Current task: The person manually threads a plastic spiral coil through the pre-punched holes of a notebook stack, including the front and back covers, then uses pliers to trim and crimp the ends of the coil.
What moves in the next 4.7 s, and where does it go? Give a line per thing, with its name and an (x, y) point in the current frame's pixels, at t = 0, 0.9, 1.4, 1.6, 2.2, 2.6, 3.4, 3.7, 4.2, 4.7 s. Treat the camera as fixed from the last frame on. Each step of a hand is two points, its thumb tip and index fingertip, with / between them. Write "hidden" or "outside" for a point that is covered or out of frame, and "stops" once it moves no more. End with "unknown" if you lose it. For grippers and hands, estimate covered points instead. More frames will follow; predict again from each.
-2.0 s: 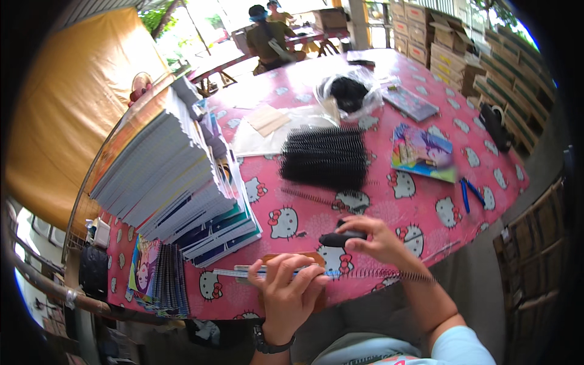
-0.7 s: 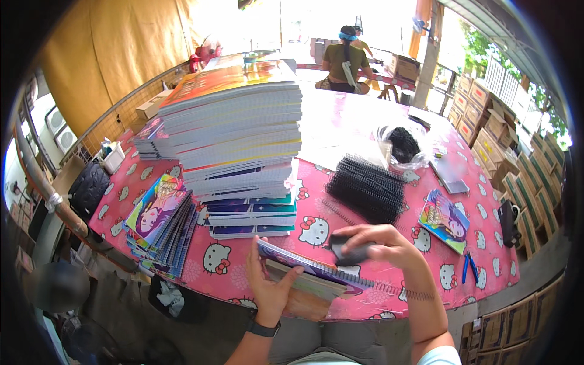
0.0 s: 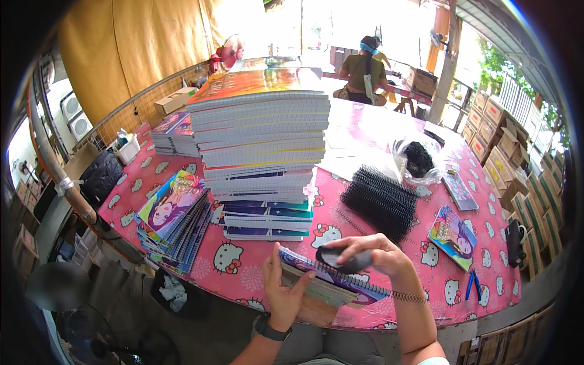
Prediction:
colorful illustrated notebook: (333, 278) (332, 274) (346, 296) (322, 287) (173, 197) (169, 198) (176, 202) stops
colorful illustrated notebook: (454, 235) (454, 235) (454, 235) (454, 235) (454, 235) (454, 235) (420, 248) (333, 267) (285, 266) (295, 275)
black spiral coil: (358, 282) (333, 267) (349, 287) (329, 281) (204, 221) (174, 202) (191, 210) stops
black spiral coil: (354, 225) (354, 225) (354, 225) (354, 225) (354, 225) (354, 225) (354, 225) (354, 225) (354, 225) (378, 228)
black curved rubber pad: (342, 258) (356, 265) (362, 268) stops
left hand: (312, 271)/(274, 242) (327, 273)/(323, 257) (355, 292)/(352, 277) (328, 292)/(322, 275) (151, 205)/(133, 201) (176, 219)/(169, 206) (355, 265)/(336, 223) (297, 260)/(289, 247) (246, 252)/(240, 242) (251, 245)/(256, 231)
right hand: (367, 258)/(343, 260) (340, 292)/(342, 265) (353, 299)/(363, 285) (352, 307)/(359, 261) (438, 265)/(436, 268) (475, 254)/(481, 253) (455, 272)/(469, 255) (375, 289)/(379, 276) (363, 294)/(356, 284) (384, 239)/(382, 220)

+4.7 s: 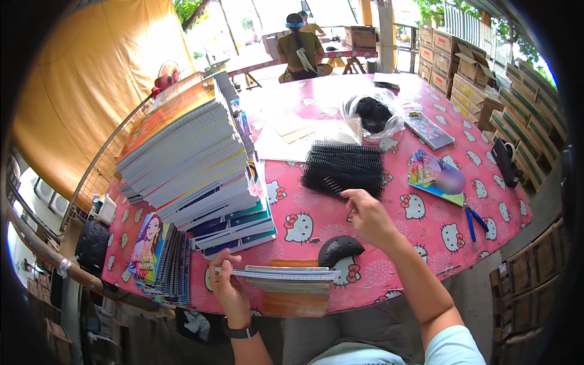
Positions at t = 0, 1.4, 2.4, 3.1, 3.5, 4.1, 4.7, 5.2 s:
colorful illustrated notebook: (281, 275) (269, 278) (276, 274) (278, 272) (287, 271) (283, 268) (281, 270) (297, 270)
black spiral coil: (345, 203) (377, 274) (367, 282) (357, 273) (368, 299) (364, 293) (356, 286) (346, 283)
black curved rubber pad: (339, 249) (339, 249) (344, 253) (319, 259) (356, 266) (331, 284) (316, 249) (315, 249)
wooden slotted stand: (295, 290) (295, 290) (295, 290) (295, 290) (311, 289) (307, 290) (299, 293) (298, 293)
left hand: (221, 264)/(223, 249) (323, 287)/(321, 272) (324, 284)/(307, 264) (310, 276)/(291, 267) (319, 288)/(302, 275) (318, 285)/(302, 267) (281, 273)/(215, 250) (281, 273)/(236, 250)
right hand: (353, 212)/(344, 194) (341, 262)/(330, 233) (351, 262)/(340, 252) (333, 273)/(326, 255) (364, 273)/(355, 263) (347, 277)/(331, 271) (335, 248)/(321, 242) (333, 249)/(313, 240)

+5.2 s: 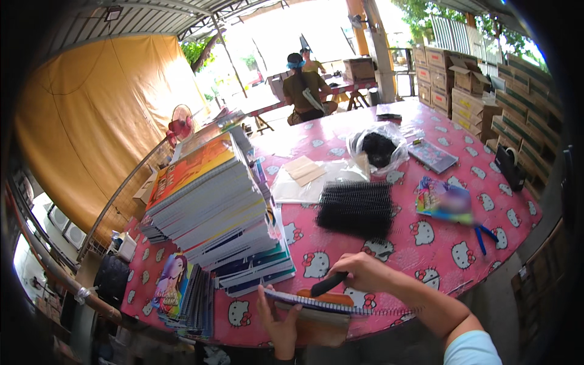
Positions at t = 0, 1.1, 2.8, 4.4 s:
colorful illustrated notebook: (315, 304) (325, 306) (166, 298) (174, 284)
colorful illustrated notebook: (443, 200) (443, 200) (443, 200) (446, 184)
black spiral coil: (360, 311) (336, 304) (140, 288) (189, 287)
black curved rubber pad: (329, 283) (305, 278) (340, 281) (340, 281)
left hand: (300, 306)/(257, 287) (299, 304)/(265, 286) (125, 330)/(125, 321) (250, 311)/(214, 297)
right hand: (347, 282)/(327, 275) (315, 284)/(300, 275) (433, 252)/(426, 217) (464, 196)/(468, 186)

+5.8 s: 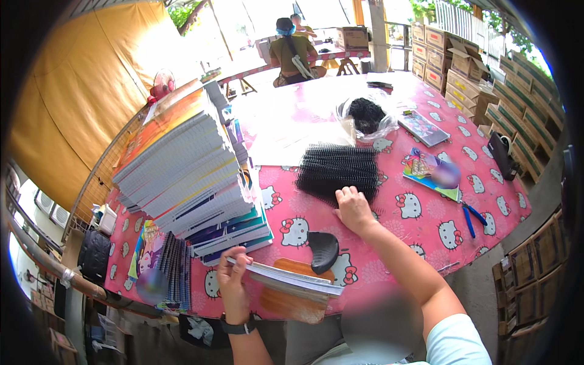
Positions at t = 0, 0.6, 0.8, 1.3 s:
black spiral coil: (336, 203) (333, 203) (333, 201) (363, 188)
left hand: (238, 261)/(233, 244) (244, 258)/(249, 250) (243, 261)/(246, 252) (326, 291)/(291, 261)
right hand: (338, 209)/(340, 199) (330, 204)/(330, 202) (327, 204)/(328, 201) (366, 199)/(355, 190)

